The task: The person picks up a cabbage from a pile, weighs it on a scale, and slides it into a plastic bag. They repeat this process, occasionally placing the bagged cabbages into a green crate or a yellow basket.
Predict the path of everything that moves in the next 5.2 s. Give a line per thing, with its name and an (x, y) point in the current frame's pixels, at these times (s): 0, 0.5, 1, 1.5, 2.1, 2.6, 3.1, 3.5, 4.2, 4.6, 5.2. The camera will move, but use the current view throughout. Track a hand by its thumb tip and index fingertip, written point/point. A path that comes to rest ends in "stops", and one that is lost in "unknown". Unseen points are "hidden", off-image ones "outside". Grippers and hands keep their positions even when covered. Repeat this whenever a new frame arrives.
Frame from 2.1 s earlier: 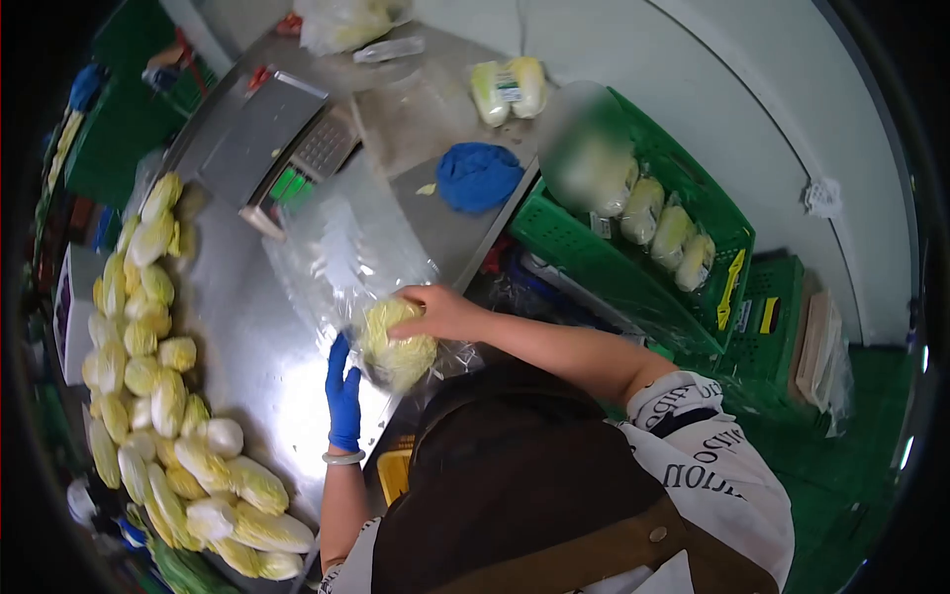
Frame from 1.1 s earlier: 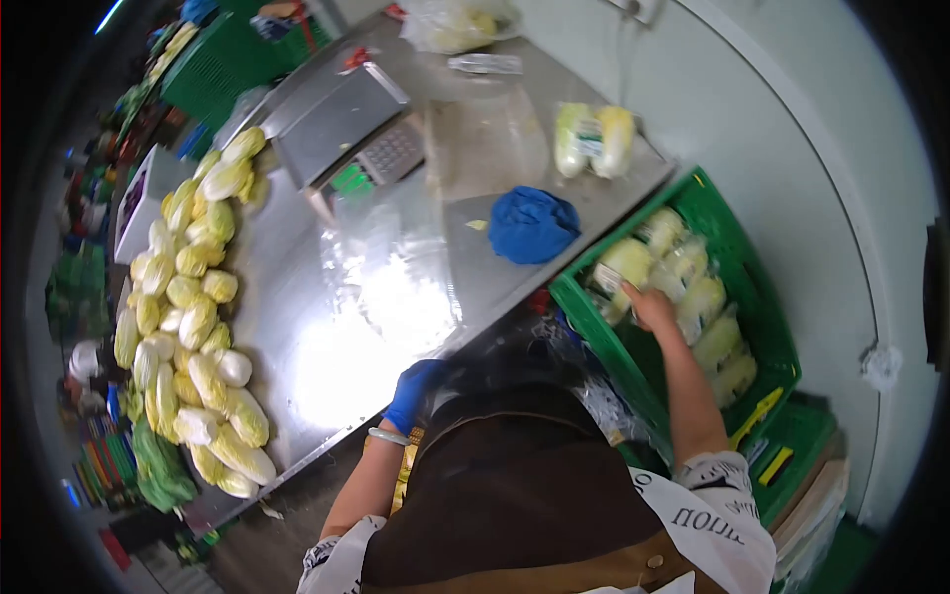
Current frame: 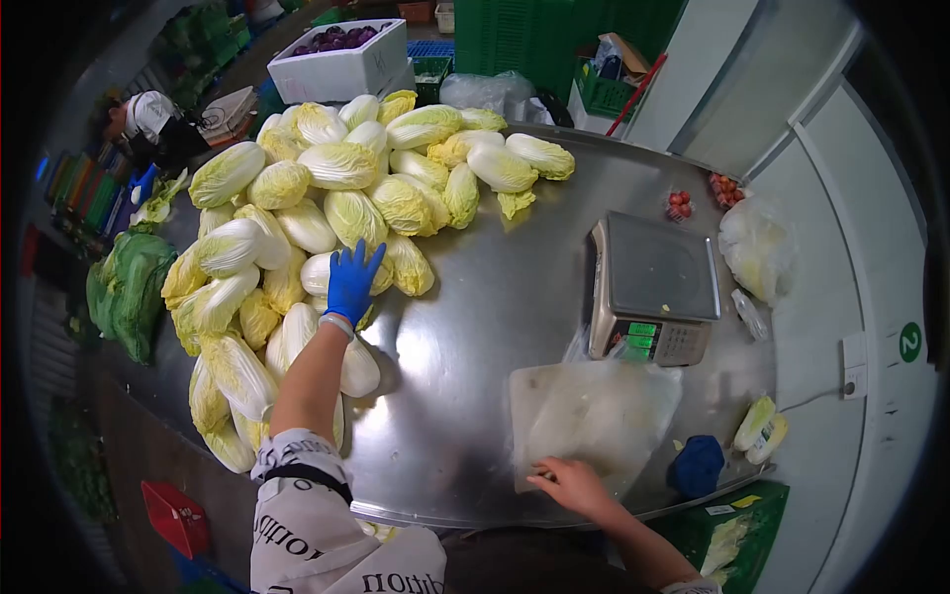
pale green napa cabbage: (346, 273) (562, 315) (667, 280) (673, 286) (538, 431) (532, 445) (630, 511) (605, 537) (593, 509) (567, 503) (562, 529)
yellow napa cabbage: (402, 205) (402, 205) (420, 202) (626, 233) (638, 276) stops
translucent plastic sheet: (591, 423) (540, 438) (540, 438) (540, 438) (540, 438) (532, 439) (628, 505) (602, 528) (594, 490) (581, 509) (729, 401)
clear labelled plastic bag: hidden hidden hidden hidden hidden hidden (546, 450) (589, 432) (642, 446) (583, 508) (564, 512)
left hand: (368, 291)/(382, 243) (477, 325)/(516, 317) (406, 208)/(419, 187) (642, 260)/(649, 224) (460, 378)/(449, 362) (515, 445)/(505, 428) (517, 503)/(525, 494) (576, 461)/(578, 458) (636, 470)/(624, 440) (564, 522)/(569, 514) (542, 501)/(554, 524)
right hand: (531, 479)/(538, 467) (595, 313)/(568, 308) (688, 269)/(711, 263) (688, 276)/(690, 274) (547, 454)/(568, 414) (527, 430)/(554, 399) (660, 497)/(642, 489) (640, 519)/(635, 491) (653, 487)/(652, 463) (608, 561)/(631, 513) (722, 515)/(737, 488)

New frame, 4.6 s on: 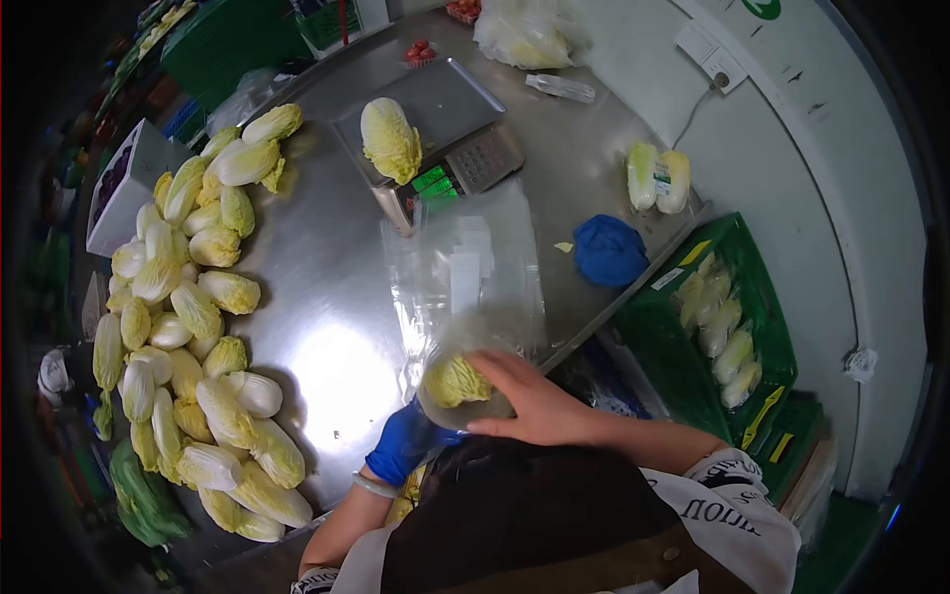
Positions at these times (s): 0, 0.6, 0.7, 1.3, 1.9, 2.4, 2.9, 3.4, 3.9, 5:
pale green napa cabbage: (460, 379) (487, 405) (487, 405) (487, 405) (487, 405) (487, 405) (487, 405) (487, 409) (469, 400) (701, 331)
translucent plastic sheet: (466, 379) (561, 172) (544, 211) (573, 224) stops
clear labelled plastic bag: (453, 379) (432, 400) (434, 405) (497, 432) (509, 447) (513, 443) (511, 437) (490, 417) (471, 401) (701, 331)
left hand: (434, 405)/(451, 391) (408, 397)/(439, 410) (408, 399)/(441, 409) (470, 465)/(487, 459) (482, 485)/(492, 480) (505, 486)/(501, 474) (506, 487)/(518, 471) (459, 435)/(468, 440) (452, 428)/(446, 423) (495, 374)/(483, 348)
right hand: (475, 428)/(470, 360) (596, 298)/(580, 258) (531, 336)/(504, 305) (560, 416)/(549, 414) (546, 500)/(545, 494) (555, 490)/(553, 485) (570, 427)/(548, 428) (514, 391)/(523, 409) (498, 428)/(472, 419) (706, 340)/(696, 332)

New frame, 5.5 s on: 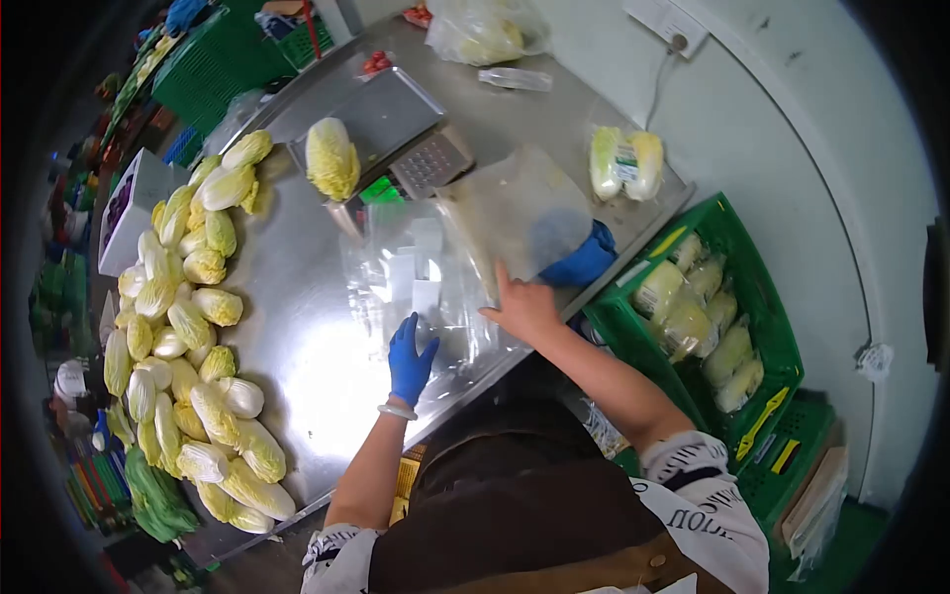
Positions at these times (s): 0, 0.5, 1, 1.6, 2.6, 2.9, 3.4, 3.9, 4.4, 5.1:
yellow napa cabbage: (331, 157) (331, 157) (325, 184) (417, 333) (521, 399) (525, 414) (517, 400) (465, 366) (442, 374) (445, 363)
translucent plastic sheet: (515, 223) (398, 315) (409, 332) (417, 329) (512, 388) (511, 406) (505, 388) (447, 343) (424, 388) (461, 198)
clear labelled plastic bag: hidden hidden hidden hidden (409, 295) (413, 293) (395, 308) (398, 306) (408, 398) (389, 402)
left hand: (436, 342)/(413, 315) (360, 355)/(357, 336) (354, 362)/(354, 352) (350, 361)/(361, 349) (420, 341)/(421, 339) (426, 347)/(431, 342) (468, 328)/(468, 317) (403, 349)/(429, 340) (395, 420)/(408, 406) (377, 423)/(392, 418)
right hand: (496, 302)/(509, 274) (356, 385)/(357, 353) (309, 192)/(331, 154) (440, 284)/(450, 271) (509, 373)/(503, 355) (501, 381)/(497, 369) (488, 346)/(486, 339) (432, 321)/(458, 298) (381, 426)/(379, 367) (481, 348)/(436, 315)

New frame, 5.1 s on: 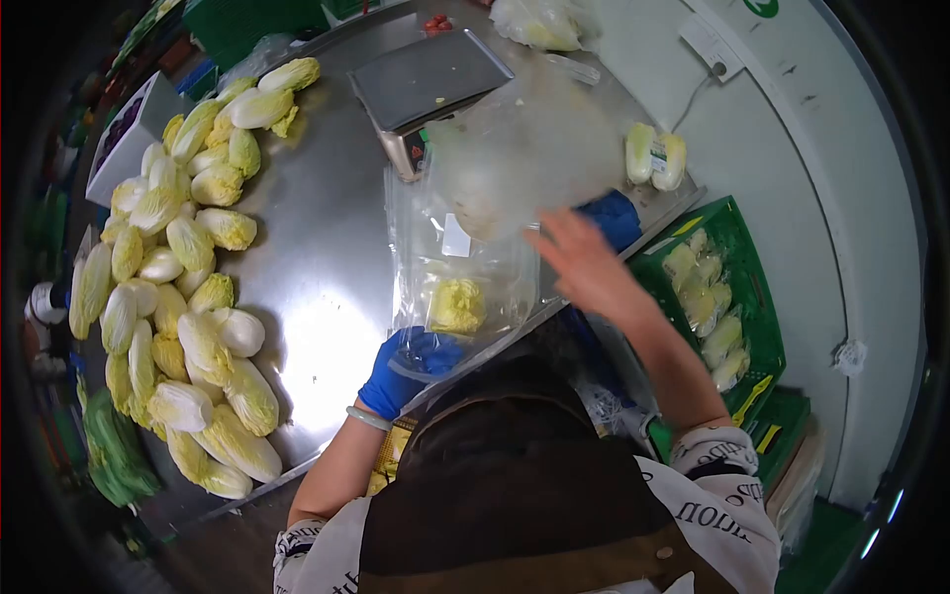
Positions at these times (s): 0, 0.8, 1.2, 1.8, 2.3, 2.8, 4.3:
yellow napa cabbage: (456, 306) (456, 306) (456, 306) (456, 306) (462, 349) (462, 356) (683, 344)
clear labelled plastic bag: (450, 327) (498, 382) (502, 383) (498, 383) (476, 362) (473, 352) (701, 336)
left hand: (434, 349)/(449, 346) (477, 430)/(480, 420) (491, 451)/(489, 433) (480, 450)/(491, 429) (441, 387)/(443, 395) (459, 412)/(458, 384) (536, 248)/(523, 258)
right hand: (563, 271)/(536, 230) (543, 409)/(529, 406) (509, 460)/(507, 455) (561, 401)/(547, 395) (511, 350)/(523, 358) (496, 379)/(479, 362) (702, 342)/(699, 340)

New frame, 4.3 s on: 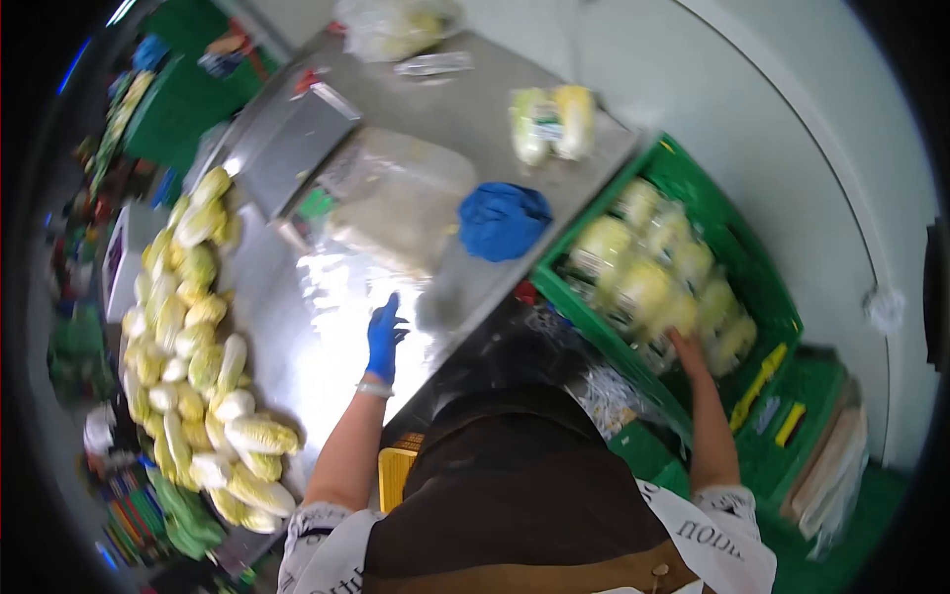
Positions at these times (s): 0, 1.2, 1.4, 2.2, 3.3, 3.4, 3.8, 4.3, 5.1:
long pale napa cabbage: hidden (176, 356) (249, 300) (266, 158) (337, 312) (342, 316) (351, 329) (373, 314) (440, 366)
plump napa cabbage: hidden (124, 365) (124, 365) (182, 326) (254, 187) stops
translucent plastic sheet: (398, 198) (398, 198) (398, 198) (398, 198) (391, 340) (384, 338) (382, 339) (429, 312) (491, 364)
clear labelled plastic bag: hidden hidden hidden hidden hidden hidden hidden (315, 323) (338, 297)
left hand: (395, 298)/(400, 305) (189, 368)/(164, 352) (207, 350)/(202, 343) (187, 339)/(193, 332) (319, 365)/(327, 357) (320, 365)/(322, 358) (324, 356)/(336, 352) (353, 362)/(345, 336) (346, 354)/(345, 345)
right hand: (669, 331)/(674, 324) (275, 372)/(277, 356) (223, 291)/(229, 303) (271, 135)/(278, 90) (356, 346)/(350, 298) (362, 311)/(359, 277) (364, 312)/(376, 295) (370, 287)/(384, 278) (441, 345)/(451, 324)

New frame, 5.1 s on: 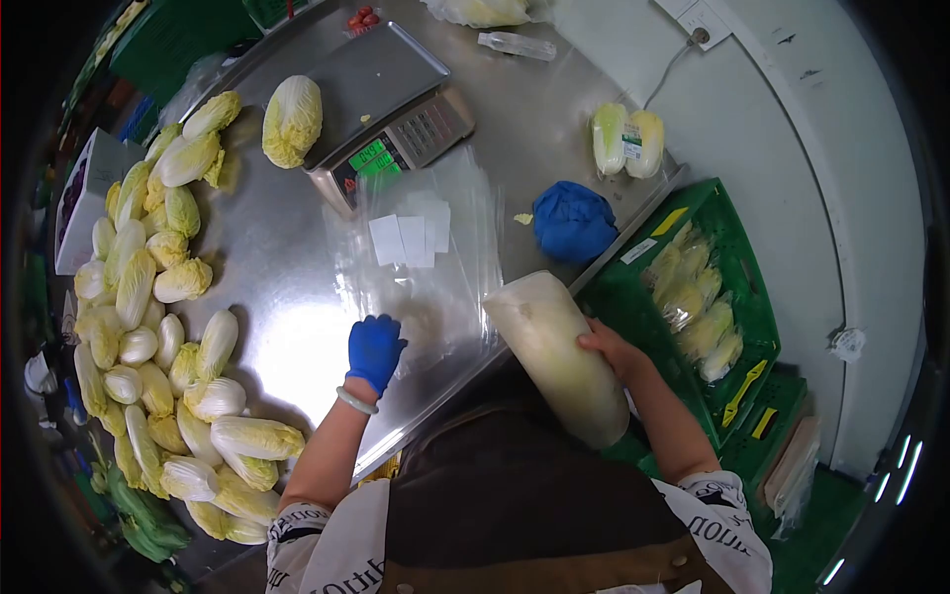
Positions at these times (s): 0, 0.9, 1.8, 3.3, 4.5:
long pale napa cabbage: (561, 364) (524, 354) (430, 369) (444, 393) (444, 393)
translucent plastic sheet: (557, 359) (525, 353) (438, 368) (498, 167) (498, 167)
clear labelled plastic bag: (393, 275) (434, 268) (422, 374) (463, 428) (457, 415)
left hand: (404, 345)/(401, 334) (482, 296)/(483, 289) (398, 396)/(413, 389) (459, 473)/(471, 460) (466, 480)/(465, 464)
right hand: (579, 344)/(555, 321) (525, 316)/(510, 324) (439, 413)/(445, 348) (519, 451)/(504, 445) (476, 486)/(474, 482)

